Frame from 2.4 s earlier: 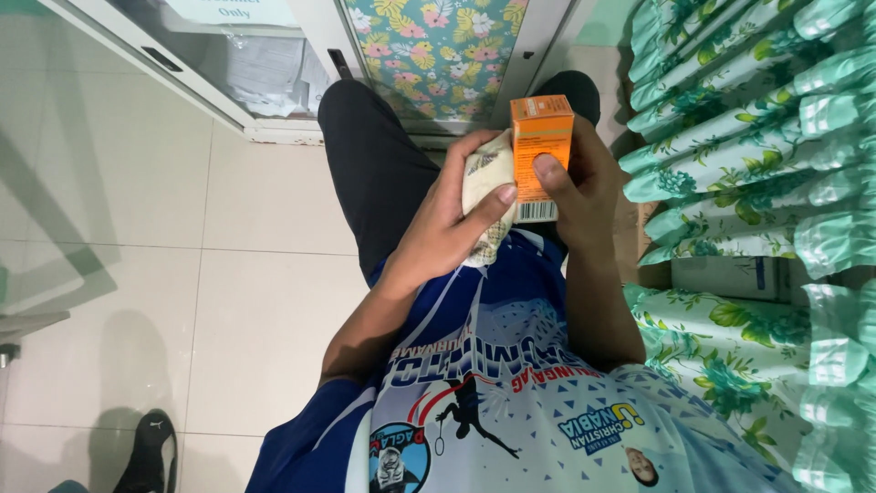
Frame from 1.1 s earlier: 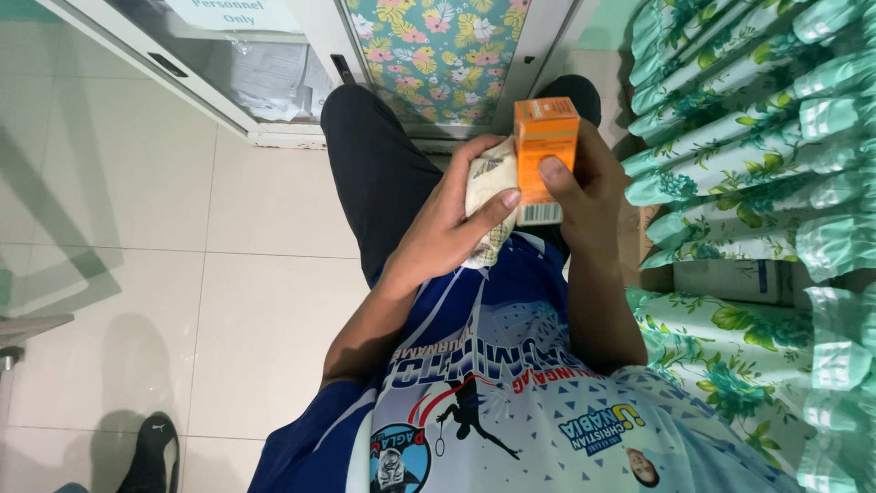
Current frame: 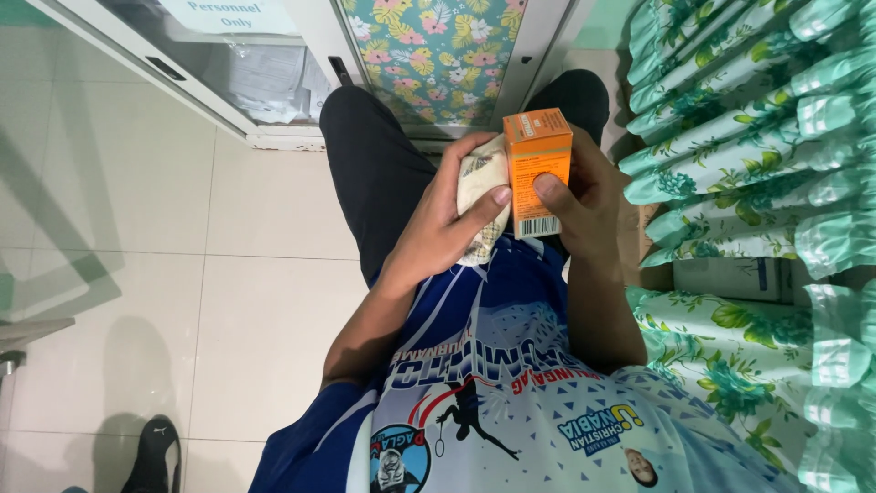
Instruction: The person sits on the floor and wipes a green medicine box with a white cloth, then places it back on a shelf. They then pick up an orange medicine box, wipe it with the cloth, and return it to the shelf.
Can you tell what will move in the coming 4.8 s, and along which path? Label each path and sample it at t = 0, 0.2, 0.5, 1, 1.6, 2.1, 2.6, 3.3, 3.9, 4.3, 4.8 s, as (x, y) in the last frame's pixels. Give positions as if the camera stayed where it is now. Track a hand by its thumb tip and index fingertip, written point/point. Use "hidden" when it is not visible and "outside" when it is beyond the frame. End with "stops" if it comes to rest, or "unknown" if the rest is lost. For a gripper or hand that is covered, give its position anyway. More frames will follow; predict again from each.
cream patterned cloth: (480, 185) (481, 183) (475, 182) (472, 183) (476, 184) (445, 168) (479, 190) (483, 195) (470, 183) (496, 201) (462, 183)
orange Cefalexin medicine box: (538, 171) (538, 168) (529, 163) (528, 172) (531, 173) (503, 193) (535, 158) (537, 165) (527, 184) (551, 156) (518, 186)
left hand: (510, 195)/(496, 136) (510, 195)/(494, 135) (504, 193)/(488, 133) (492, 187)/(487, 132) (502, 191)/(491, 135) (462, 162)/(451, 115) (503, 201)/(494, 141) (505, 207)/(498, 149) (498, 190)/(487, 140) (523, 215)/(513, 153) (489, 191)/(473, 134)
right hand: (543, 177)/(542, 129) (544, 175)/(541, 129) (533, 168)/(533, 122) (532, 180)/(536, 129) (536, 185)/(542, 136) (502, 207)/(502, 150) (537, 163)/(543, 119) (540, 170)/(546, 121) (530, 192)/(536, 138) (555, 162)/(561, 117) (522, 199)/(524, 152)

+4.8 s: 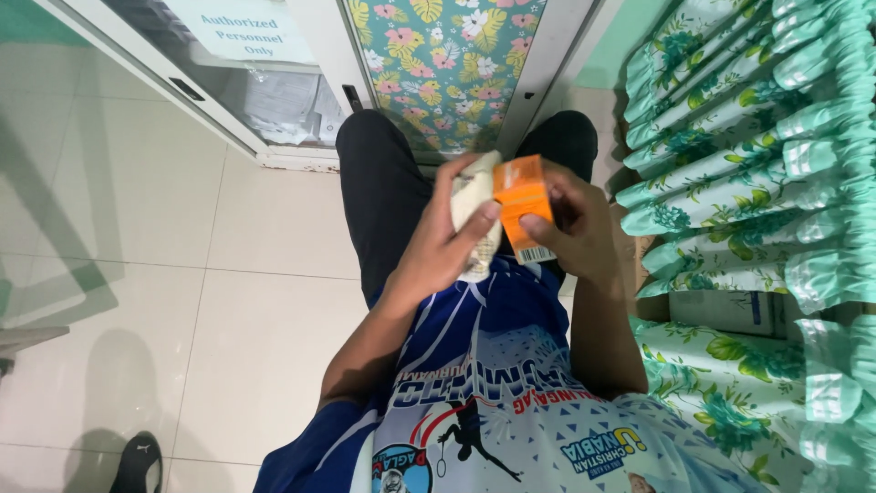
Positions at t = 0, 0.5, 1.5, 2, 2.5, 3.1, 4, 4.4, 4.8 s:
cream patterned cloth: (472, 203) (516, 231) (462, 201) (492, 216) (466, 202) (513, 224) (508, 226) (488, 216) (468, 201)
orange Cefalexin medicine box: (524, 208) (597, 173) (511, 194) (542, 178) (518, 199) (572, 170) (573, 167) (549, 156) (519, 196)
left hand: (498, 210)/(484, 158) (545, 259)/(536, 186) (489, 202)/(472, 148) (523, 231)/(507, 173) (499, 201)/(485, 148) (539, 240)/(531, 188) (538, 242)/(527, 189) (520, 228)/(509, 172) (490, 200)/(485, 151)
right hand: (528, 220)/(531, 176) (610, 186)/(615, 158) (519, 204)/(515, 164) (538, 193)/(545, 154) (517, 214)/(527, 161) (569, 177)/(580, 142) (605, 177)/(593, 139) (546, 183)/(555, 144) (528, 234)/(534, 184)

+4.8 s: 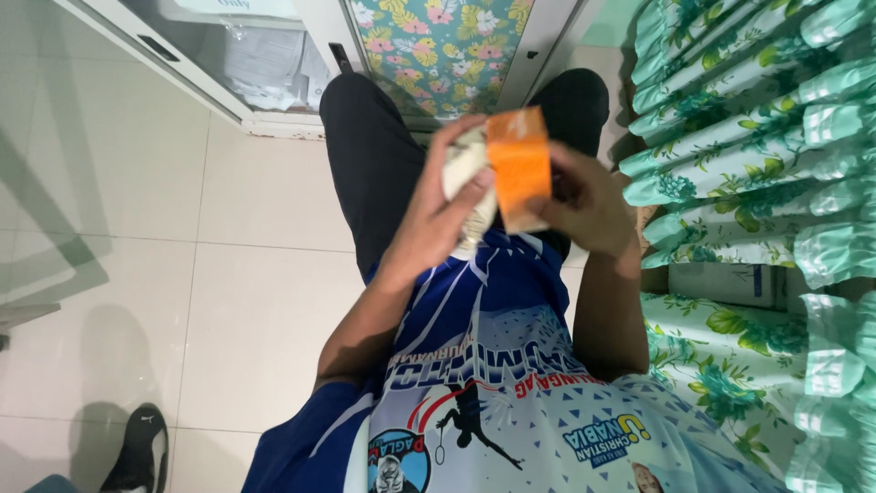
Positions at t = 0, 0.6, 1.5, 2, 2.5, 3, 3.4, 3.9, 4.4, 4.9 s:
cream patterned cloth: (465, 175) (488, 190) (504, 198) (481, 178) (459, 164) (498, 192) (454, 151) (494, 198) (446, 146) (499, 161)
orange Cefalexin medicine box: (520, 167) (542, 142) (552, 143) (536, 164) (519, 187) (560, 147) (511, 178) (563, 144) (503, 181) (575, 143)
left hand: (489, 174)/(484, 119) (512, 198)/(499, 155) (534, 209)/(520, 163) (507, 187)/(496, 140) (484, 170)/(471, 118) (529, 207)/(513, 154) (498, 168)/(454, 89) (529, 229)/(519, 152) (465, 162)/(442, 131) (510, 186)/(477, 159)
right hand: (530, 208)/(537, 154) (557, 162)/(537, 143) (567, 148)/(550, 117) (548, 161)/(536, 131) (513, 209)/(517, 159) (557, 160)/(560, 128) (506, 195)/(509, 148) (566, 154)/(566, 119) (507, 199)/(510, 147) (576, 157)/(579, 121)

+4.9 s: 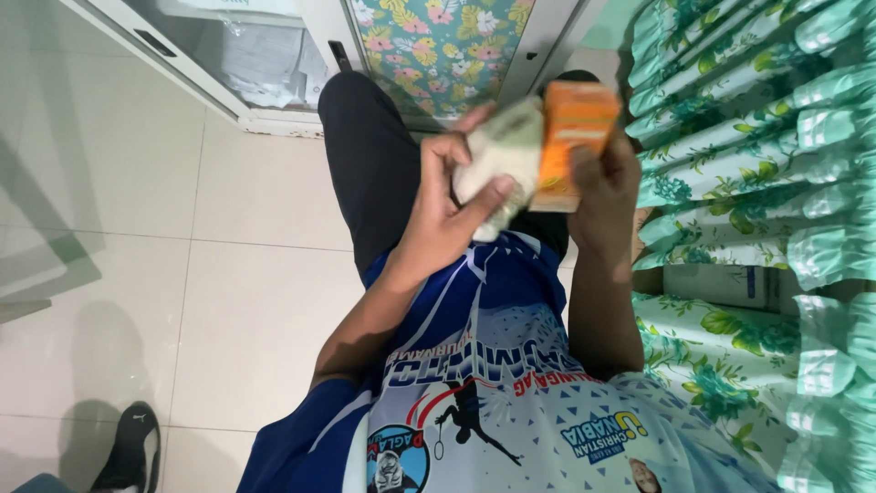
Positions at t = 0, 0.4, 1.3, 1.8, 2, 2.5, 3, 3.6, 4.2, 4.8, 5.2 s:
cream patterned cloth: (500, 160) (481, 149) (490, 152) (496, 153) (478, 148) (491, 185) (479, 175) (486, 188) (487, 188) (464, 173) (455, 168)
orange Cefalexin medicine box: (575, 144) (542, 163) (551, 159) (555, 154) (532, 162) (551, 158) (535, 158) (539, 159) (550, 164) (525, 172) (512, 177)
left hand: (510, 185)/(478, 158) (527, 227)/(467, 152) (491, 196)/(473, 171) (473, 164)/(485, 162) (446, 150)/(459, 137) (467, 165)/(493, 133) (464, 167)/(481, 129) (523, 211)/(490, 142) (503, 199)/(489, 149) (488, 186)/(470, 135) (475, 172)/(454, 125)
right hand: (575, 157)/(578, 122) (540, 183)/(538, 137) (539, 178)/(555, 128) (544, 171)/(557, 127) (518, 184)/(534, 133) (542, 171)/(544, 133) (529, 166)/(532, 134) (542, 161)/(531, 138) (549, 168)/(541, 142) (533, 180)/(530, 141) (539, 169)/(507, 156)

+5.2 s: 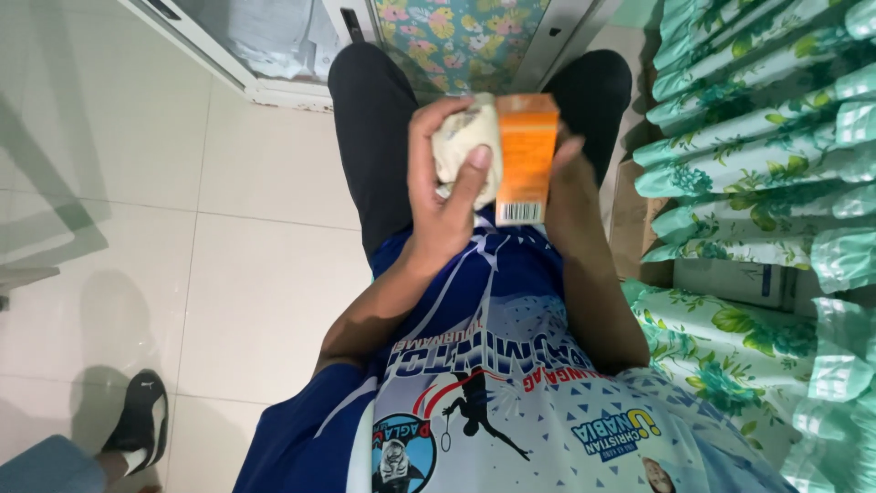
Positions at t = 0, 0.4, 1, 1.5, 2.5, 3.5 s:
cream patterned cloth: (467, 148) (505, 161) (484, 148) (477, 156) (506, 176) (469, 154)
orange Cefalexin medicine box: (526, 157) (567, 129) (554, 114) (542, 110) (566, 110) (539, 136)
left hand: (488, 152)/(467, 100) (531, 168)/(514, 112) (503, 149)/(485, 101) (502, 156)/(489, 106) (528, 181)/(518, 128) (493, 154)/(482, 104)
right hand: (556, 150)/(521, 134) (572, 134)/(558, 96) (528, 157)/(566, 86) (544, 149)/(571, 76) (559, 142)/(574, 87) (575, 143)/(551, 127)

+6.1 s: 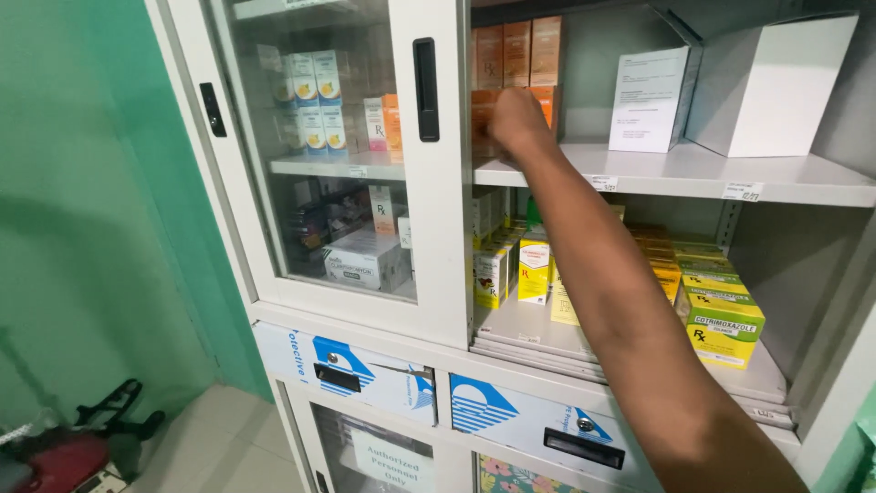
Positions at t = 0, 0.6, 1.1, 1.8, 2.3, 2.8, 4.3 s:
right hand: (498, 129)/(500, 127) (502, 125)/(493, 123) (510, 128)/(508, 123) (759, 400)/(794, 332) outside outside outside

